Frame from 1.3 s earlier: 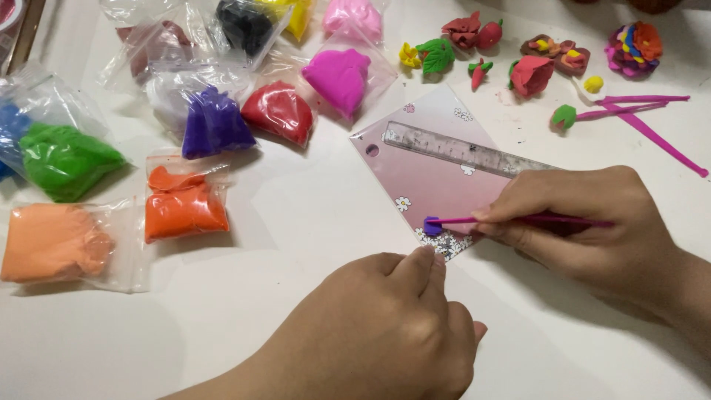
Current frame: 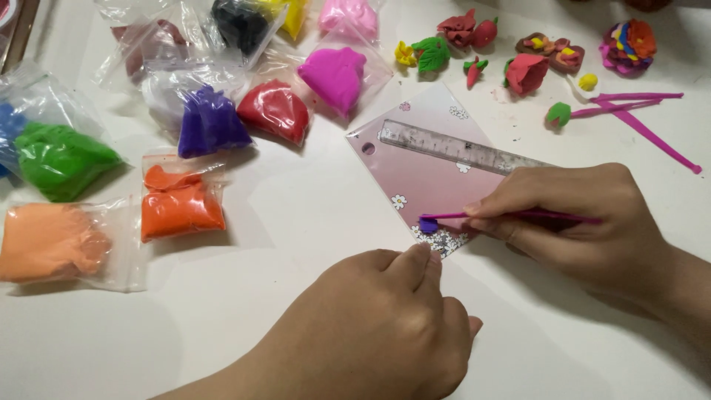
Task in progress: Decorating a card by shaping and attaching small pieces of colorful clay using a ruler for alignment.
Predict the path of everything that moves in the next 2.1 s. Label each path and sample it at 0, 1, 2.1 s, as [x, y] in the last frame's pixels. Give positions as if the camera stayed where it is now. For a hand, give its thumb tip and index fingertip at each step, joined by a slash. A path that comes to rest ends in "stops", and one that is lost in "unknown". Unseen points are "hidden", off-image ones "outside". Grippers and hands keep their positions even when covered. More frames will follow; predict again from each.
magenta plastic clay sculpting tool: [514, 214] [519, 217] [529, 194]
right hand: [479, 227]/[475, 213] [481, 229]/[478, 216] [488, 211]/[489, 197]

